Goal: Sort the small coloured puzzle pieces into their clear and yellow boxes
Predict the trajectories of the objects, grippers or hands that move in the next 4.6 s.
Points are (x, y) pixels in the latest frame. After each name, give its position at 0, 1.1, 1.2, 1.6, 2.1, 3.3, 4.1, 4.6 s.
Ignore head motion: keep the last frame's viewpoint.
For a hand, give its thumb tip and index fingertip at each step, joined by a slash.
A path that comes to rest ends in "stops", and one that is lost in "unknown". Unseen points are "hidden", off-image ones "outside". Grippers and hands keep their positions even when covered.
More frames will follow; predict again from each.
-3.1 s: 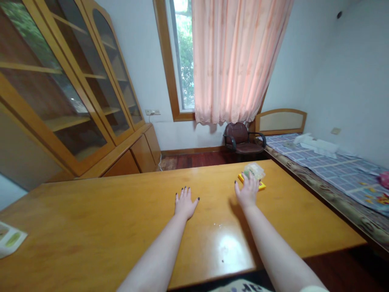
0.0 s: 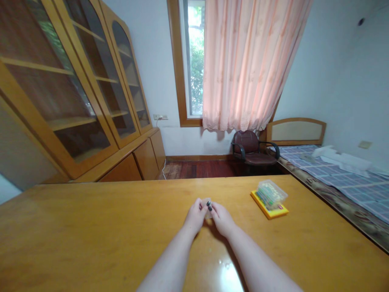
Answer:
small clear plastic box: (207, 205) (207, 210) (207, 211) (209, 204) (209, 199) (206, 201) (191, 196) (157, 196)
left hand: (207, 205)/(205, 209) (206, 203)/(205, 210) (206, 202)/(205, 211) (203, 200)/(204, 201) (205, 201)/(204, 192) (203, 199)/(202, 193) (190, 196)/(187, 191) (166, 198)/(159, 192)
right hand: (209, 207)/(203, 206) (211, 208)/(207, 209) (212, 207)/(208, 208) (215, 202)/(212, 199) (217, 200)/(214, 196) (207, 210)/(208, 196) (210, 207)/(210, 195) (218, 199)/(218, 193)

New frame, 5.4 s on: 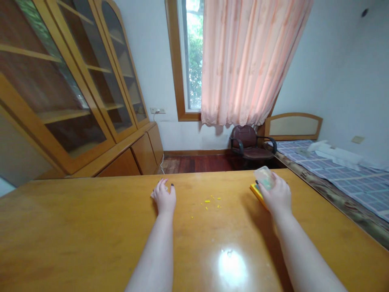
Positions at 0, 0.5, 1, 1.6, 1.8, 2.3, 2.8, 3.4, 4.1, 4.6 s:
clear hinged plastic box: (264, 177) (204, 195) (202, 193) (204, 195) (206, 197) (205, 191) (206, 193) (203, 190) (199, 192) (181, 185)
cream puzzle pieces: hidden hidden hidden hidden (209, 205) (201, 191) (203, 195) (204, 205) stops
left hand: (171, 185)/(168, 179) (200, 201)/(201, 185) (205, 199)/(203, 187) (206, 197)/(203, 189) (206, 197)/(204, 190) (202, 196)/(198, 183) (203, 205)/(202, 186) (198, 197)/(195, 181) (200, 196)/(196, 183) (181, 190)/(171, 180)
right hand: (259, 182)/(271, 173) (205, 205)/(206, 190) (209, 202)/(204, 191) (210, 201)/(205, 194) (214, 197)/(208, 193) (214, 194)/(211, 190) (219, 194)/(214, 190) (210, 198)/(208, 189) stops

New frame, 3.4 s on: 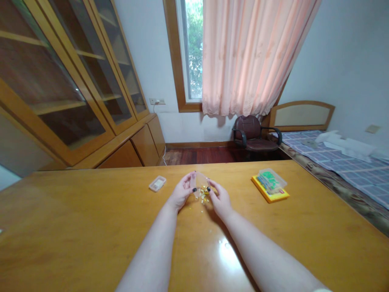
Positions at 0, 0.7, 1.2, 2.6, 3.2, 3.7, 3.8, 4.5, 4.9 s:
clear hinged plastic box: (201, 182) (197, 184) (179, 177) stops
clear hinged plastic box: (272, 179) (272, 179) (272, 179) (268, 178) (201, 187) (200, 190) (200, 190) (202, 188) (200, 184)
green puzzle pieces: (269, 179) (269, 179) (269, 179) (266, 178) (199, 187) (201, 193) (201, 193) (201, 193) (196, 190)
left hand: (195, 189)/(194, 173) (199, 188)/(195, 175) (180, 182)/(170, 172) (185, 182)/(181, 175) (196, 188)/(201, 179) (201, 188)/(199, 185) (201, 188)/(199, 185) (198, 185)/(195, 177) (195, 186)/(196, 173)
right hand: (209, 190)/(207, 181) (205, 193)/(203, 183) (207, 192)/(205, 183) (267, 181)/(268, 174) (205, 195)/(201, 187) (207, 193)/(202, 186) (207, 193)/(202, 186) (212, 186)/(208, 182) (215, 186)/(211, 181)

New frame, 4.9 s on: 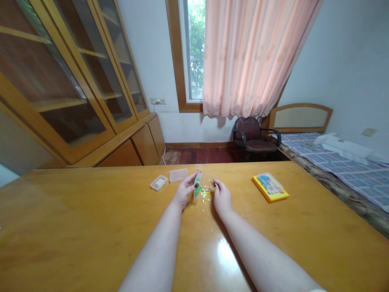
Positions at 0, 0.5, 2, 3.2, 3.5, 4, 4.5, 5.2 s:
green puzzle pieces: (198, 189) (205, 198) stops
left hand: (197, 185)/(198, 172) (200, 191)/(201, 174) (197, 185)/(193, 168) (199, 182)/(197, 174) (201, 184)/(199, 174) (202, 187)/(200, 176) (199, 184)/(198, 181) (197, 182)/(198, 177)
right hand: (216, 185)/(212, 181) (217, 187)/(213, 182) (210, 189)/(208, 180) (206, 190)/(206, 182) (208, 189)/(207, 182) (203, 192)/(203, 183) (205, 190)/(206, 182) (207, 189)/(208, 182)

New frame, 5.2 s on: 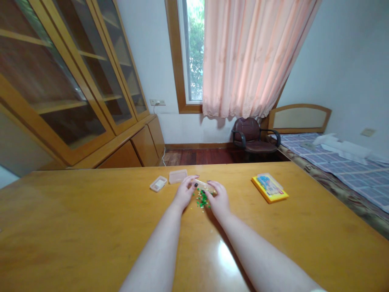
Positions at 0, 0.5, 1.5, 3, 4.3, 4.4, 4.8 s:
clear hinged plastic box: (204, 186) (200, 180) (199, 175) (202, 176) stops
left hand: (197, 183)/(198, 178) (197, 184)/(194, 177) (199, 192)/(195, 177) (198, 192)/(196, 179) (197, 189)/(195, 178) stops
right hand: (207, 190)/(207, 183) (208, 190)/(208, 182) (208, 191)/(205, 188) (206, 192)/(202, 192) (235, 177)/(239, 168) (247, 175)/(255, 166) (257, 184)/(263, 177)

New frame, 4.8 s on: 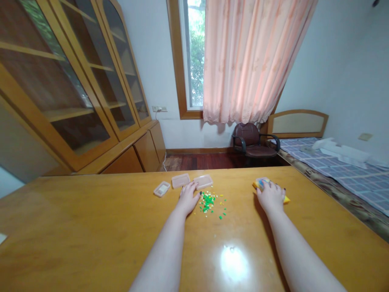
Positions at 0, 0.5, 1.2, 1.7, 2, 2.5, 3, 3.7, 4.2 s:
flat clear plastic box: (264, 182) (227, 183) (204, 191) (208, 194) (203, 186) (206, 185) (207, 188) (203, 190) (207, 189)
blue puzzle pieces: (262, 182) (226, 182) (203, 191) (206, 197) (199, 186) (204, 203) stops
left hand: (199, 193)/(198, 183) (199, 189)/(198, 179) (207, 194)/(205, 181) (204, 191)/(196, 177) (200, 192)/(196, 176) (203, 198)/(202, 179) (203, 199)/(204, 181) (196, 189)/(192, 174) (200, 192)/(200, 181)
right hand: (259, 188)/(264, 181) (228, 187)/(226, 179) (209, 199)/(204, 189) (214, 191)/(209, 188) (213, 192)/(210, 189) (216, 191)/(212, 187) (217, 191)/(213, 188) (204, 205)/(205, 185) (209, 198)/(207, 188)

